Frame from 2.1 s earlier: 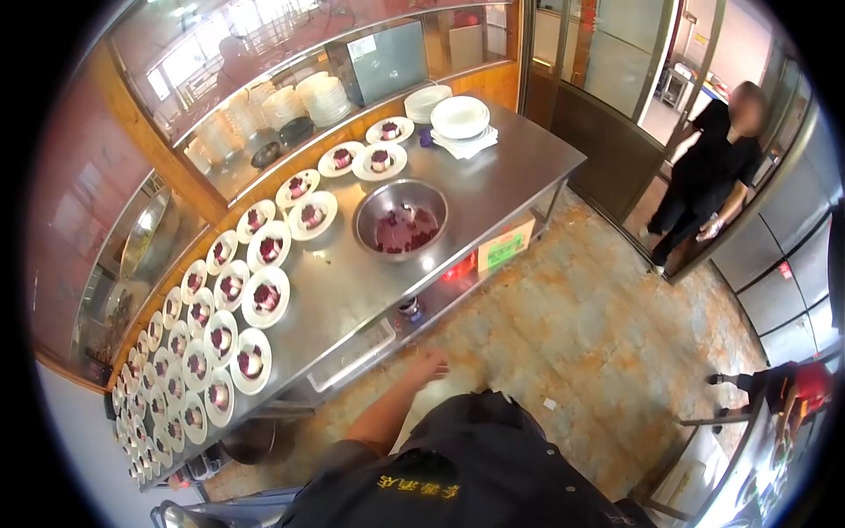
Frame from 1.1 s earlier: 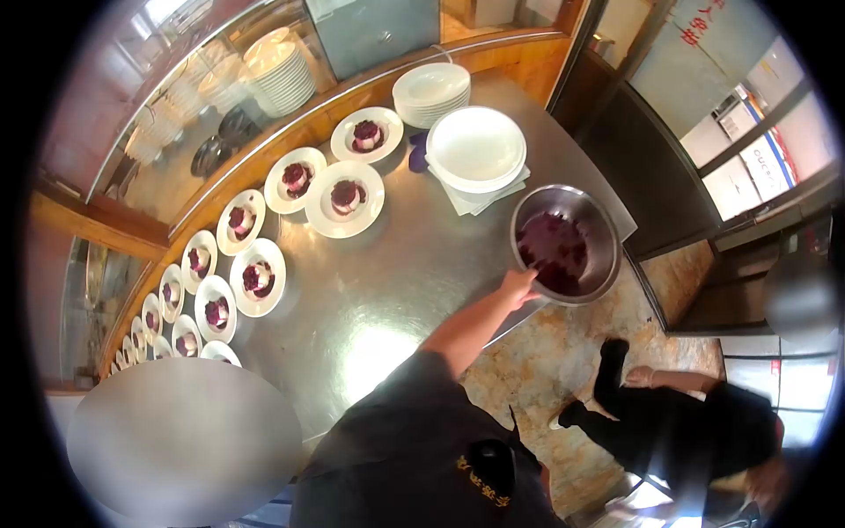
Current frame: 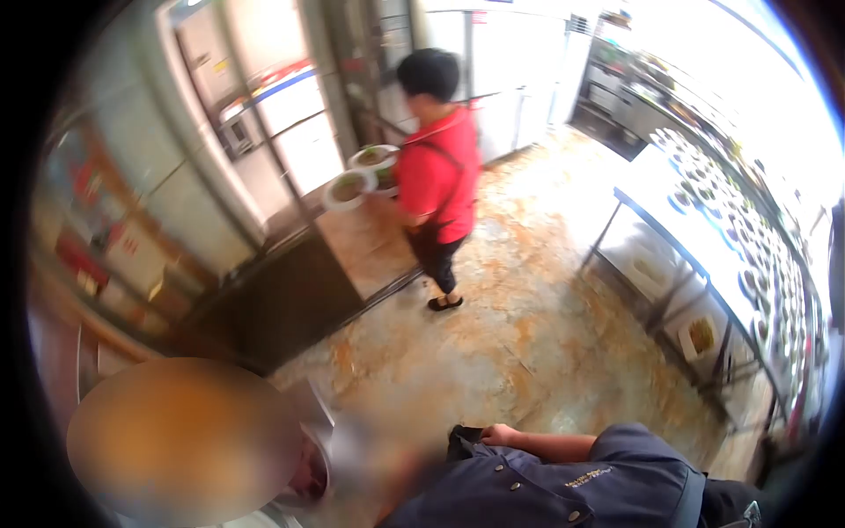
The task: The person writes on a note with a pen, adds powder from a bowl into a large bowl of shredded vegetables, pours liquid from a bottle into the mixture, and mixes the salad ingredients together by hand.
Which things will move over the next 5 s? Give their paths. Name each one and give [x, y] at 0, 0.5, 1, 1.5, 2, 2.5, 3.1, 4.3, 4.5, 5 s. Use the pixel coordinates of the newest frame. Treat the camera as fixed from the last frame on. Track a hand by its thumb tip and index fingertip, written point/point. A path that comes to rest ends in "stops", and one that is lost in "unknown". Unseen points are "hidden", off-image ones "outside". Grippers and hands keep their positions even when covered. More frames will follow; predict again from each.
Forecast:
left hand: [411, 452]/[412, 450] [410, 340]/[411, 343] [469, 225]/[469, 224] [514, 188]/[513, 190] [548, 132]/[548, 134] [568, 125]/[567, 127] [601, 103]/[600, 105] [607, 86]/[606, 88] [604, 80]/[604, 81] [608, 62]/[610, 61]
right hand: [480, 442]/[480, 441] [505, 345]/[504, 345] [530, 363]/[531, 364] [576, 206]/[577, 208] [591, 140]/[588, 142] [607, 108]/[606, 110] [627, 107]/[625, 110] [634, 99]/[634, 100] [626, 77]/[626, 78] [620, 69]/[620, 69]

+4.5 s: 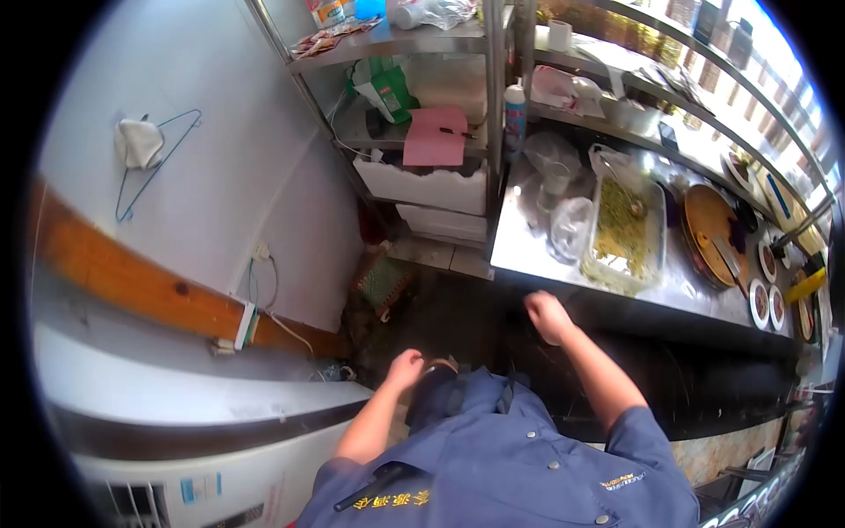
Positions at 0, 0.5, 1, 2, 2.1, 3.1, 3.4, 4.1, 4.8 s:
black pen: [454, 132] [449, 131] [439, 112] [437, 121] [437, 120] [445, 126] stops
left hand: [420, 361]/[419, 355] [397, 147]/[402, 137] [416, 131]/[420, 124] stops
right hand: [531, 308]/[530, 307] [463, 135]/[462, 130] [430, 111]/[428, 112] [425, 122]/[429, 123] [425, 122]/[429, 123] [434, 127]/[437, 128] [432, 128]/[437, 129] stops

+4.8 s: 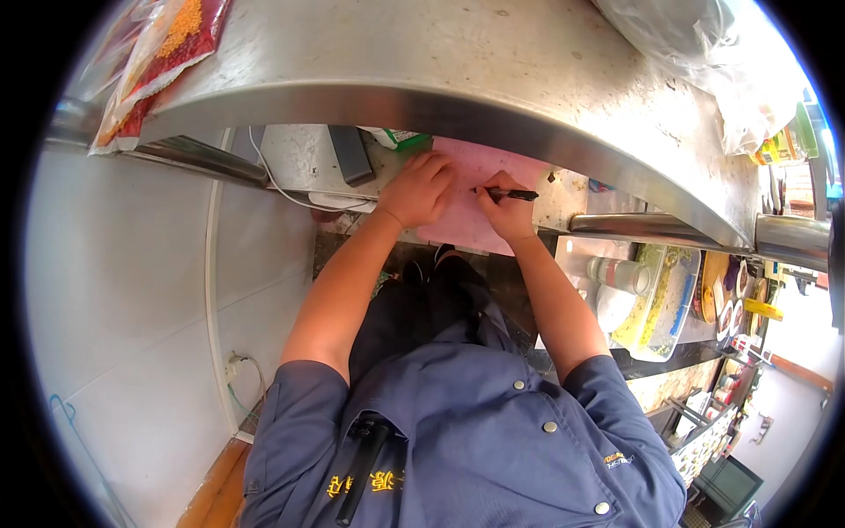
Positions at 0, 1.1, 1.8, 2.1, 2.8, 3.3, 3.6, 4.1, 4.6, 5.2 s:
black pen: [506, 193] [527, 195] [515, 218] [510, 189] [514, 197] hidden hidden hidden hidden hidden
left hand: [445, 190]/[450, 174] [445, 191]/[453, 174] [428, 238]/[435, 215] [376, 337]/[372, 331] [438, 378]/[430, 374] [550, 411]/[550, 407] [559, 413]/[558, 407] [577, 418]/[575, 414] outside/[547, 527] outside
right hand: [478, 191]/[486, 190] [506, 191]/[506, 183] [539, 228]/[545, 215] [530, 204]/[535, 183] [555, 384]/[545, 388] [459, 457]/[453, 452] [433, 460]/[431, 454] [500, 510]/[500, 507] [478, 521]/[469, 516] outside

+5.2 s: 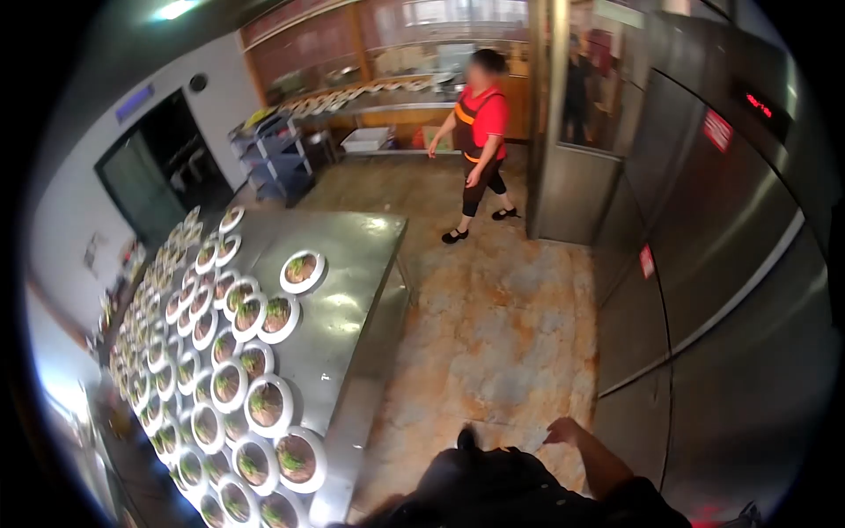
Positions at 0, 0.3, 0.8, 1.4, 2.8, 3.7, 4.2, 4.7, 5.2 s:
left hand: [414, 492]/[407, 496] [417, 352]/[420, 359] [465, 443]/[458, 448] [401, 397]/[389, 398] [352, 360]/[339, 363] [357, 350]/[341, 355] stops
right hand: [547, 438]/[547, 433] [561, 402]/[561, 408] [532, 294]/[532, 299] [503, 308]/[505, 313] [465, 303]/[467, 309] [487, 324]/[493, 320] stops

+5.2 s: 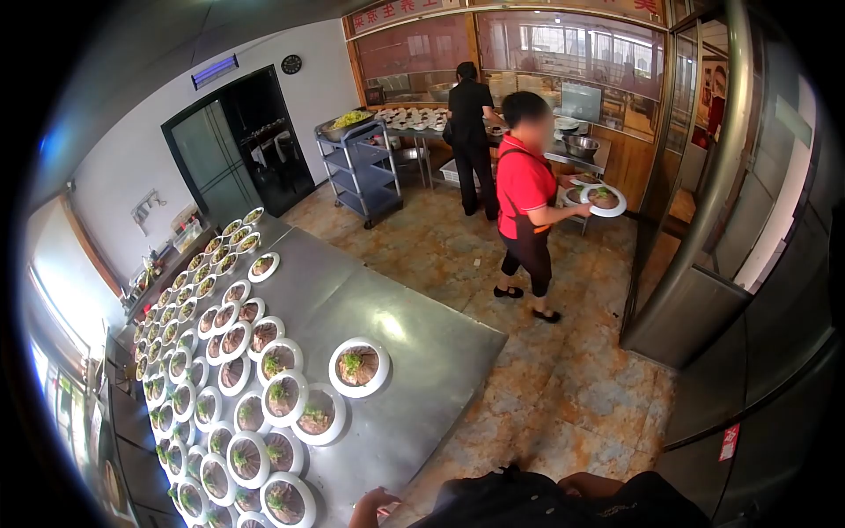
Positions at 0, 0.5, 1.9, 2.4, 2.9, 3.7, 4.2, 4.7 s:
left hand: [402, 502]/[384, 494] [403, 503]/[383, 493] [403, 503]/[382, 493] [416, 494]/[405, 480] [518, 436]/[520, 426] [516, 265]/[515, 269] [452, 261]/[452, 267] [391, 224]/[391, 228]
right hand: [552, 500]/[555, 502] [552, 500]/[553, 504] [541, 489]/[543, 492] [544, 483]/[545, 486] [593, 440]/[592, 446] [589, 296]/[593, 303] [503, 215]/[507, 222] [414, 168]/[412, 168]

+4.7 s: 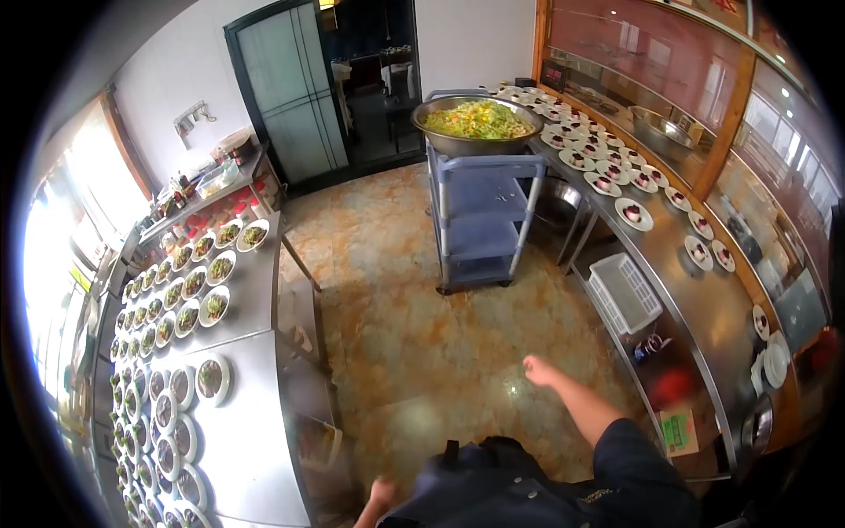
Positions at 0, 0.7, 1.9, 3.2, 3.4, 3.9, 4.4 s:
blue utility cart: [481, 211] [454, 193] [352, 154] [268, 154] [262, 155] [260, 153] [198, 148]
large steel bowl of shredded vegetables: [477, 123] [463, 121] [342, 102] [264, 114] [259, 116] [259, 108] [197, 132]
left hand: [395, 479]/[396, 479] [361, 376]/[361, 380] [284, 177]/[285, 179] [211, 180]/[213, 181] [201, 180]/[203, 180] [159, 194]/[160, 196] [163, 204]/[161, 206]
right hand: [527, 372]/[524, 362] [460, 167]/[462, 162] [316, 127]/[320, 126] [260, 134]/[265, 134] [256, 134]/[263, 134] [259, 134]/[262, 130] [191, 163]/[193, 161]

